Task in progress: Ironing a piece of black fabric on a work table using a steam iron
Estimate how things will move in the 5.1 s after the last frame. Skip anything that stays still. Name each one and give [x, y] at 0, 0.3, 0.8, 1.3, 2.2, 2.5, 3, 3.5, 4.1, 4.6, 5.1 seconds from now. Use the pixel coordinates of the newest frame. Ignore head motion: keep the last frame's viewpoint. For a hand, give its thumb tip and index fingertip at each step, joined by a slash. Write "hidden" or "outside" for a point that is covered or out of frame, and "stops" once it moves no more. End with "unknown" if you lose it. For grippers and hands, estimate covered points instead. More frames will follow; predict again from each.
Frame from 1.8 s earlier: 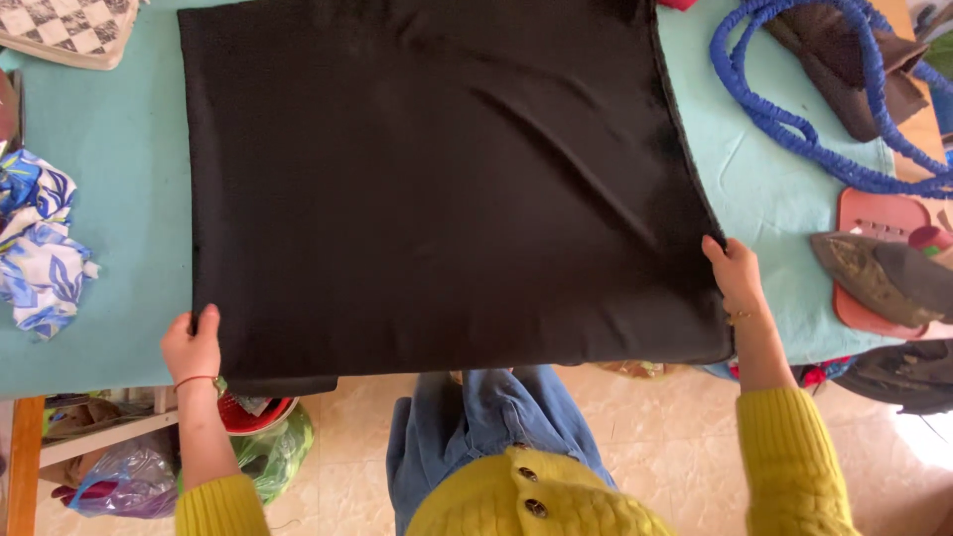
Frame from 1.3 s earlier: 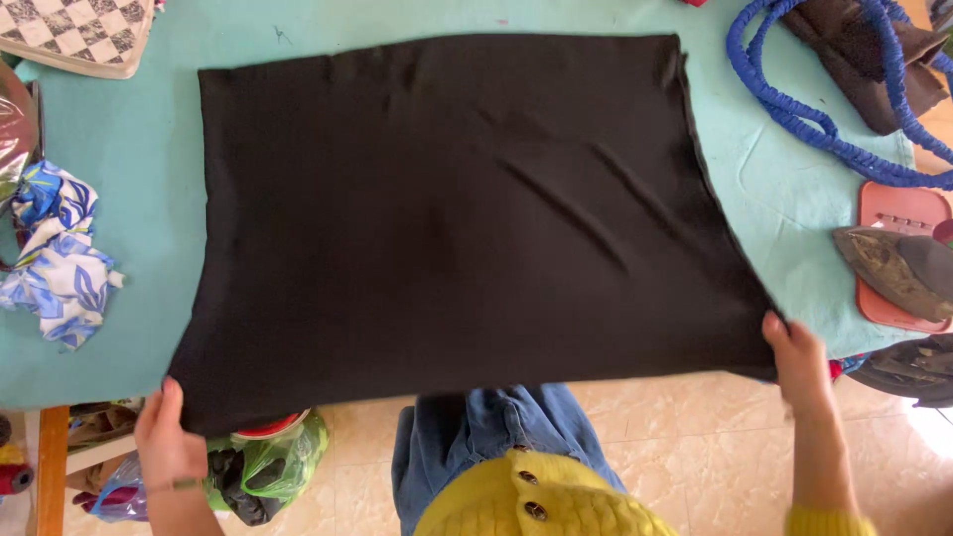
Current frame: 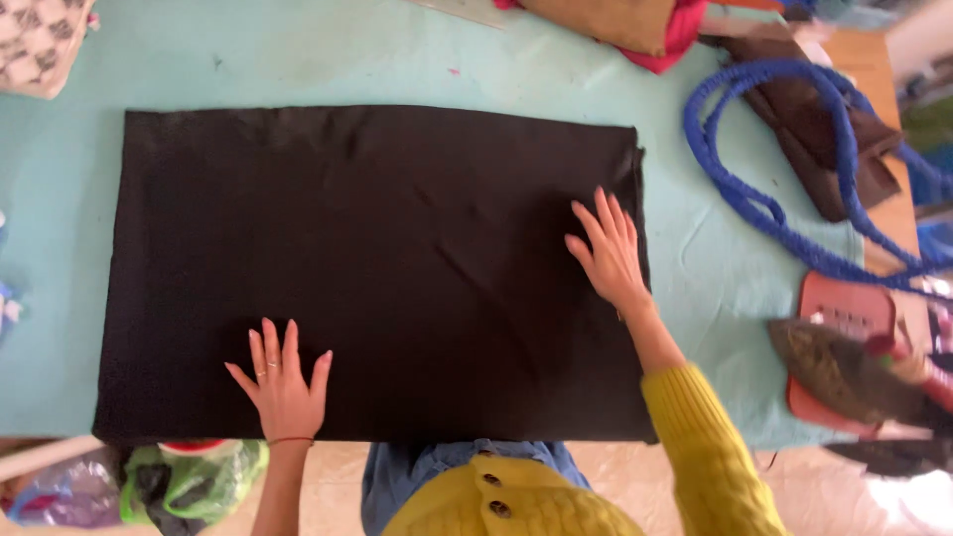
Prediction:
steam iron with red handle and blue hose: [870, 375] [870, 375] [870, 375] [870, 375] [616, 378] [507, 363] [483, 257] [465, 181] [477, 281] [441, 251] [397, 171]
left hand: [327, 357]/[291, 323] [318, 359]/[282, 331] [459, 384]/[450, 336] [458, 405]/[449, 356] [436, 402]/[427, 360] [404, 385]/[382, 344] [401, 365]/[377, 325] [322, 301]/[281, 272] [237, 266]/[195, 240] [195, 250]/[152, 232] [179, 250]/[150, 233]
right hand: [573, 239]/[581, 204] [594, 149]/[598, 124] [519, 272]/[514, 235] [767, 308]/[837, 308] [623, 363]/[637, 346] [479, 370]/[495, 326] [448, 233]/[487, 228] [422, 134]/[468, 138] [443, 272]/[482, 260] [405, 247]/[437, 223] [358, 140]/[396, 135]

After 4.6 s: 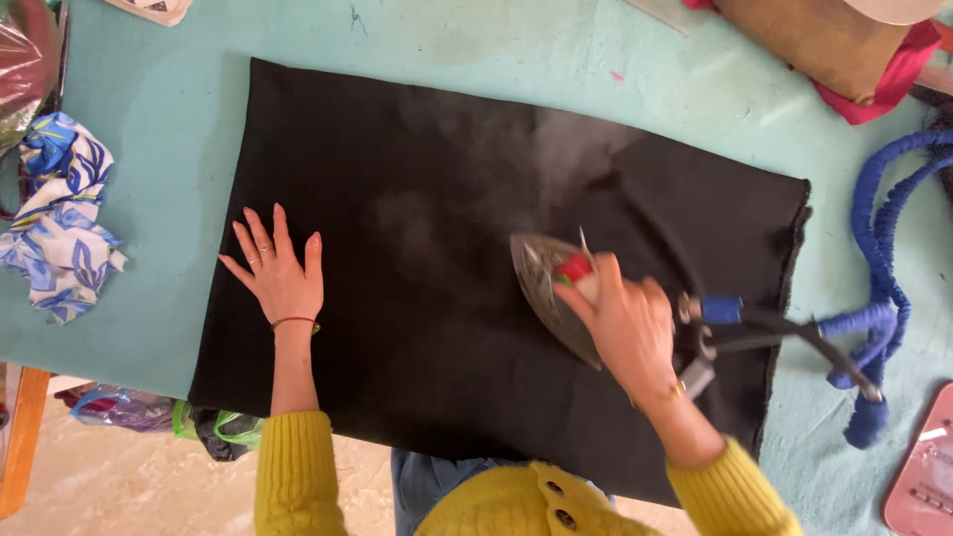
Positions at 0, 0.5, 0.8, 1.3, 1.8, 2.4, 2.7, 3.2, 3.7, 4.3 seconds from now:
steam iron with red handle and blue hose: [593, 302] [558, 203] [559, 207] [616, 372] [686, 370] [711, 236] [710, 237] [709, 232] [712, 388] [790, 281]
left hand: [317, 235]/[276, 206] [300, 230]/[272, 207] [310, 228]/[273, 205] [305, 232]/[274, 203] [306, 233]/[275, 205] [438, 246]/[406, 205] stops
right hand: [556, 292]/[597, 272] [526, 159]/[568, 160] [520, 166]/[562, 153] [570, 361]/[607, 347] [646, 364]/[687, 347] [671, 207]/[716, 200] [669, 209]/[719, 198] [674, 189]/[717, 192] [653, 381]/[700, 375] [733, 258]/[790, 262]

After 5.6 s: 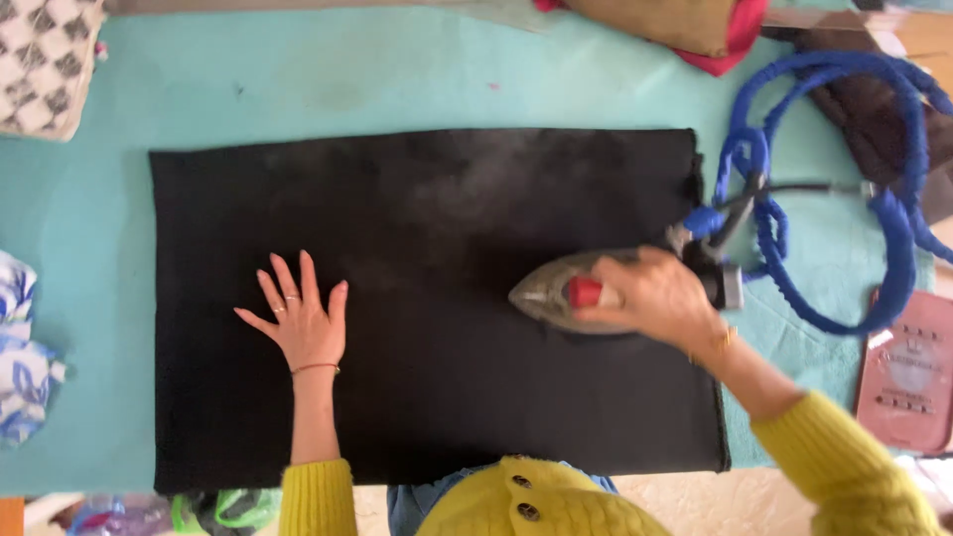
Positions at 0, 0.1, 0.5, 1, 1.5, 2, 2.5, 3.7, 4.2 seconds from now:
steam iron with red handle and blue hose: [610, 292] [587, 313] [489, 286] [415, 211] [422, 229] [511, 359] [491, 311] [449, 324] [399, 288]
left hand: [342, 285]/[302, 255] [314, 292]/[270, 264] [224, 320]/[177, 304] [219, 325]/[175, 308] [219, 323]/[178, 307] [219, 321]/[177, 304] [223, 318]/[176, 305] [225, 318]/[172, 302] [227, 309]/[182, 290]
right hand: [579, 318]/[605, 285] [556, 342]/[579, 304] [451, 295]/[476, 257] [358, 184]/[399, 172] [371, 206]/[409, 190] [477, 370]/[509, 341] [458, 324]/[485, 286] [416, 334]/[450, 305] [365, 294]/[391, 253]

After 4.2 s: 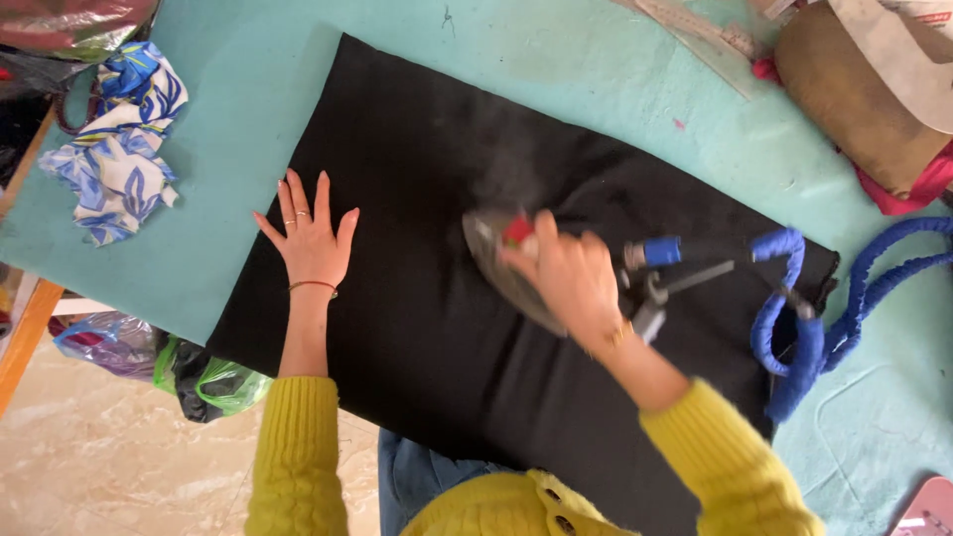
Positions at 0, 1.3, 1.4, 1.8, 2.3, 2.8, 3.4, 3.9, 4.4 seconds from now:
black fabric piece: [514, 295] [514, 295] [514, 295] [514, 295] [514, 295] [527, 286] [539, 292] [537, 304] [518, 324]
steam iron with red handle and blue hose: [539, 271] [550, 290] [573, 330] [726, 465] outside stops
left hand: [357, 212]/[323, 174] [351, 208]/[324, 173] [351, 207]/[325, 172] [346, 209]/[323, 174] [301, 196]/[285, 174] [292, 159]/[282, 165] [292, 151]/[284, 160] [253, 150]/[253, 164] [254, 260]/[252, 263]
right hand: [502, 260]/[544, 234] [512, 288]/[545, 264] [534, 342]/[564, 307] [712, 476]/[727, 463] outside [828, 442]/[837, 434] [784, 374]/[796, 382] [822, 406]/[808, 411] [770, 488]/[753, 512]

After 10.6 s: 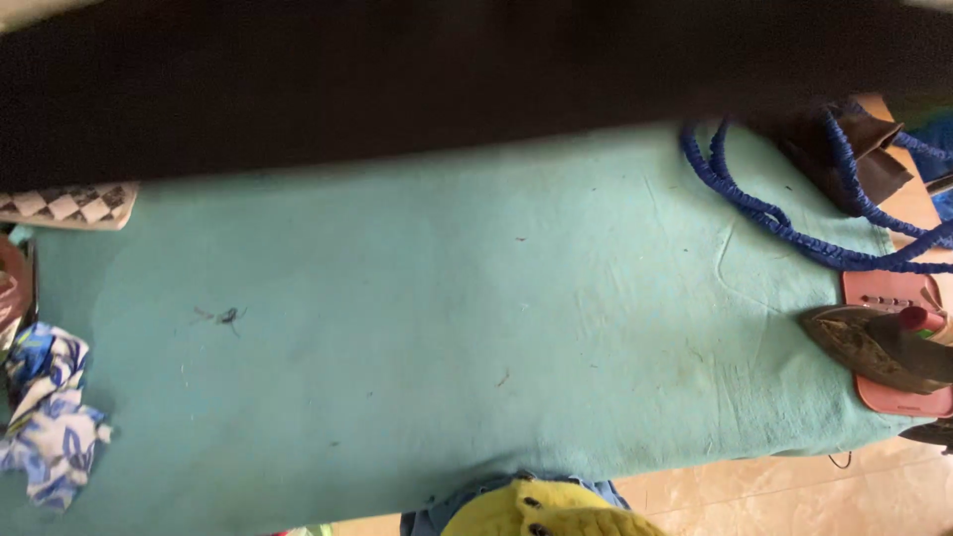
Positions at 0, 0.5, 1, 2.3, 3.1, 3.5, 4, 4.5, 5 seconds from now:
black fabric piece: hidden [457, 203] [452, 215] [473, 272] stops
steam iron with red handle and blue hose: [890, 347] [890, 347] [890, 347] [939, 357] [811, 368] [691, 348] [675, 288] [704, 366] [682, 301]

